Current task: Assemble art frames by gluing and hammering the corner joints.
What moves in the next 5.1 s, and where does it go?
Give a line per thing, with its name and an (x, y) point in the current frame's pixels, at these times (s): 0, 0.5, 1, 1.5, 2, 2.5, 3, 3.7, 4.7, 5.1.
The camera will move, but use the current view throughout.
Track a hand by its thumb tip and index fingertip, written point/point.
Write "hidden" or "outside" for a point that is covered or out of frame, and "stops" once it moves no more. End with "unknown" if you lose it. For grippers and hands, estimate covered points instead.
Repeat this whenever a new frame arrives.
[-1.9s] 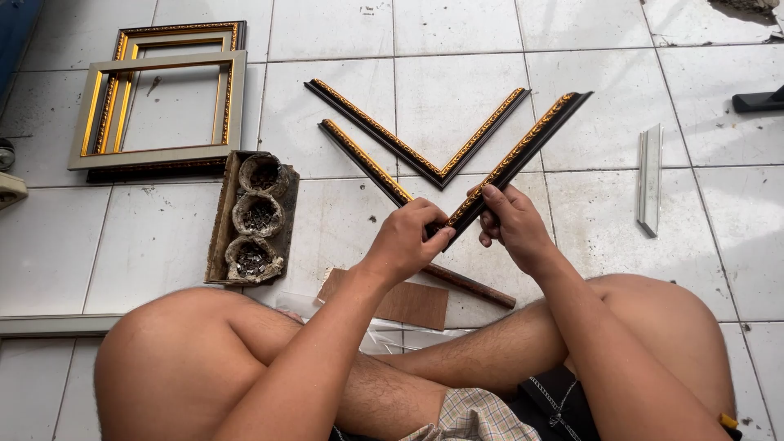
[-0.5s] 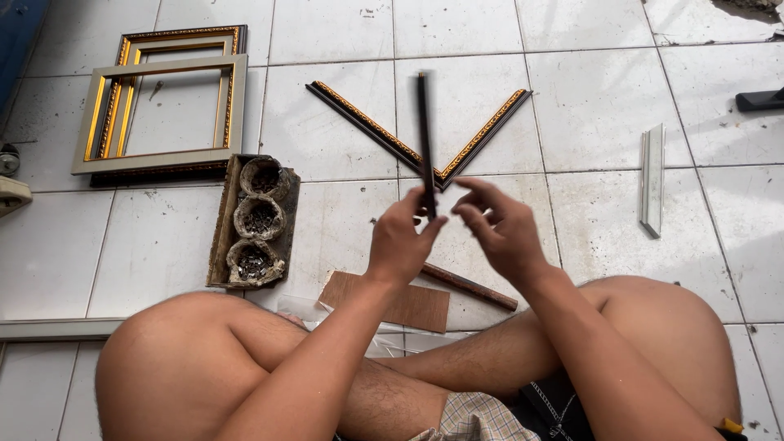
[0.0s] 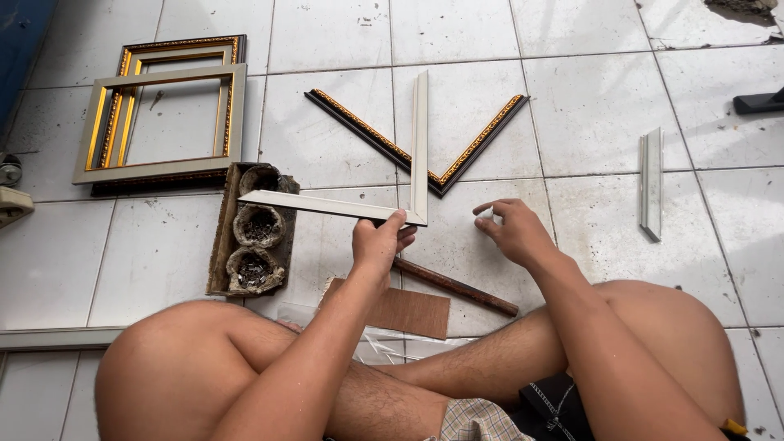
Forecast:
black and gold L-shaped frame half: (416, 216) (425, 228) (425, 228) (424, 228) (424, 228) (423, 226) (424, 217) (443, 234) (438, 243) (411, 227)
small white glue bottle: hidden (456, 235) (457, 234) (456, 234) (456, 234) (463, 242) (504, 220) hidden hidden (508, 245)
left hand: (404, 214)/(392, 222) (413, 223)/(397, 232) (413, 224)/(400, 231) (411, 223)/(399, 230) (411, 224)/(399, 231) (408, 221)/(398, 229) (398, 205)/(398, 218) (414, 220)/(413, 226) (418, 226)/(411, 229) (386, 215)/(384, 222)
right hand: (478, 221)/(481, 215) (446, 246)/(453, 242) (441, 246)/(449, 244) (440, 242)/(451, 244) (440, 243)/(450, 246) (446, 250)/(459, 255) (494, 233)/(494, 215) (502, 237)/(489, 262) (457, 256)/(452, 256) (459, 259)/(452, 262)

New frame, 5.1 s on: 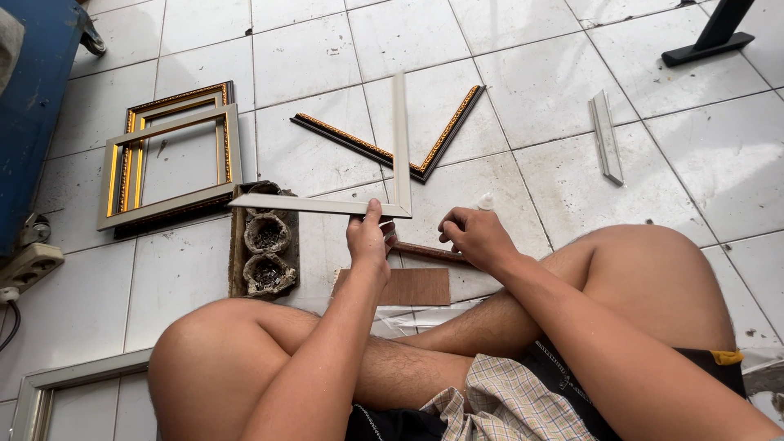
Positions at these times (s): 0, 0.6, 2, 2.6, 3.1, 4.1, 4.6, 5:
black and gold L-shaped frame half: (402, 209) (422, 225) (424, 224) (418, 223) (421, 222) (436, 197) (466, 154) (505, 152)
left hand: (377, 201)/(377, 211) (400, 212)/(396, 223) (410, 215)/(396, 220) (398, 210)/(391, 217) (400, 212)/(392, 220) (430, 201)/(431, 195) (406, 205)/(409, 203) (407, 208)/(410, 206)
right hand: (446, 225)/(441, 230) (437, 224)/(432, 216) (433, 236)/(441, 234) (434, 225)/(446, 224) (434, 236)/(436, 230) (441, 217)/(442, 200) (475, 183)/(481, 173) (506, 178)/(518, 162)

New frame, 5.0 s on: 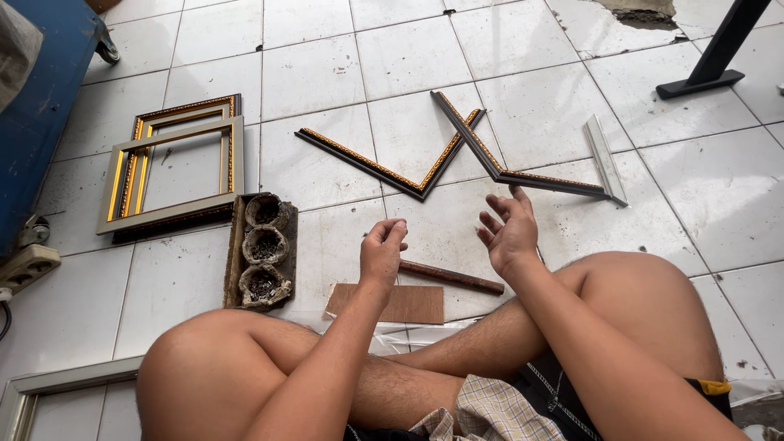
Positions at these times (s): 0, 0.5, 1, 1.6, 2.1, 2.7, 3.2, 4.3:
black and gold L-shaped frame half: (500, 175) (512, 185) (466, 193) (420, 227) (463, 187) (464, 167) (439, 181) (424, 196)
black and gold L-shaped frame half: (420, 192) (420, 192) (420, 192) (420, 192) (420, 192) (424, 185) (337, 197) (320, 216)
left hand: (402, 225)/(405, 224) (403, 228)/(405, 226) (409, 220)/(408, 217) (407, 209)/(409, 207) (424, 227)/(423, 254) (430, 196)/(427, 175) (379, 212)/(359, 189) (396, 233)/(379, 209)
right hand: (500, 200)/(512, 185) (538, 186)/(526, 192) (475, 189)/(485, 186) (431, 218)/(430, 205) (479, 180)/(475, 173) (477, 154)/(473, 150) (449, 165)/(437, 160) (470, 225)/(452, 244)

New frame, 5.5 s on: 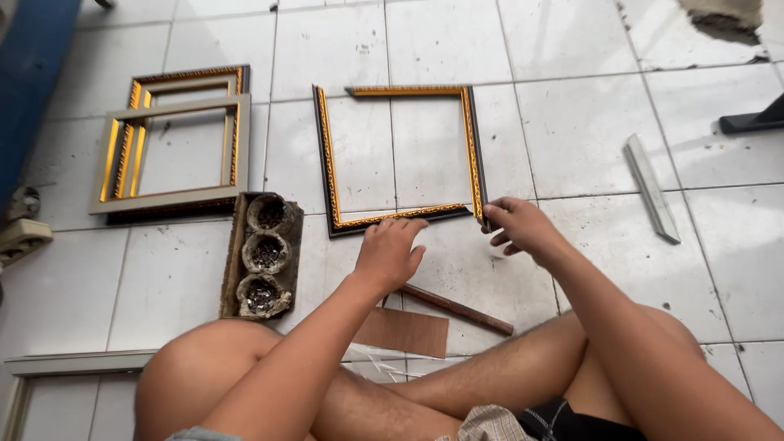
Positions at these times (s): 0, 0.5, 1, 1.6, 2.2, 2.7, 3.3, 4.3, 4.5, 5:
black and gold L-shaped frame half: (467, 92) (450, 59) (451, 67) (450, 74) stops
black and gold L-shaped frame half: (336, 228) (329, 218) (322, 204) stops
left hand: (420, 249)/(423, 225) (404, 219)/(423, 206) (420, 225)/(416, 211) (422, 224)/(424, 209) (422, 226)/(424, 211) (425, 226)/(431, 210) (424, 224)/(430, 208) (423, 225)/(430, 210) (424, 226)/(428, 212) (422, 219)/(442, 205)
right hand: (484, 209)/(486, 211) (472, 185)/(477, 185) (456, 199)/(463, 206) (454, 208)/(461, 217) (447, 208)/(454, 196) stops

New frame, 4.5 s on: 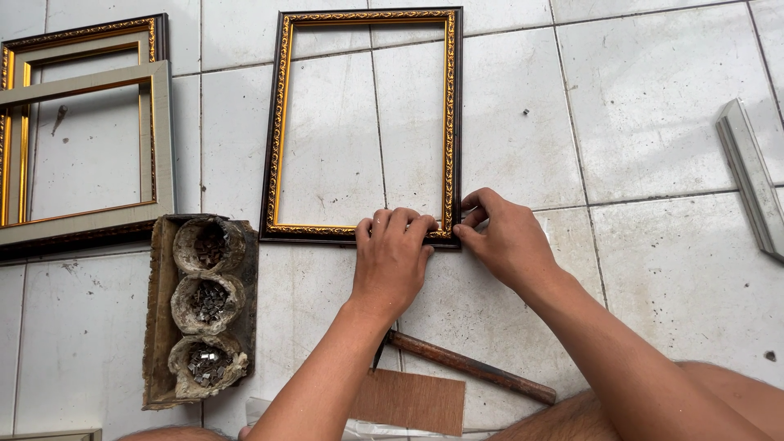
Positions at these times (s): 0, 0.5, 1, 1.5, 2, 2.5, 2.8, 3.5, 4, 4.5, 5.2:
small white glue bottle: (539, 266) (539, 266) (539, 266) (539, 266) (501, 262) (499, 263) (492, 269) stops
left hand: (426, 249)/(431, 229) (424, 241)/(452, 221) (426, 241)/(453, 229) stops
right hand: (458, 229)/(465, 207) (460, 234)/(467, 211) (496, 245)/(495, 218) (558, 245)/(578, 253) (490, 262)/(508, 260) (501, 275)/(502, 255) (498, 282)/(501, 266) (497, 286)/(499, 271) (496, 283)/(499, 270) stops

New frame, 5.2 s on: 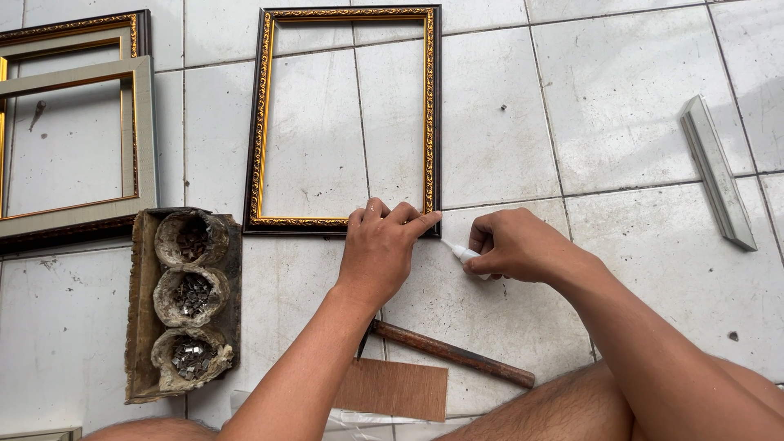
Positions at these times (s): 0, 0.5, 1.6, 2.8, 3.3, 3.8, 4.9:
black and gold L-shaped frame half: (432, 13) (432, 14) (432, 11) (424, 5) (425, 6) outside outside
black and gold L-shaped frame half: (251, 225) (251, 226) (252, 225) (243, 217) (243, 218) (248, 210) (251, 211)
small white glue bottle: (468, 256) (467, 256) (498, 186) (488, 187) (488, 187) (501, 173) (462, 206)
left hand: (409, 238)/(435, 218) (409, 239)/(435, 219) (408, 235)/(435, 218) (397, 229)/(426, 214) (400, 233)/(415, 189) (405, 240)/(390, 203) (396, 225)/(394, 209)
right hand: (471, 269)/(480, 258) (469, 271)/(481, 259) (488, 198)/(488, 173) (466, 251)/(473, 254) (500, 219)/(527, 183) (492, 183)/(493, 167) (450, 204)/(450, 208)

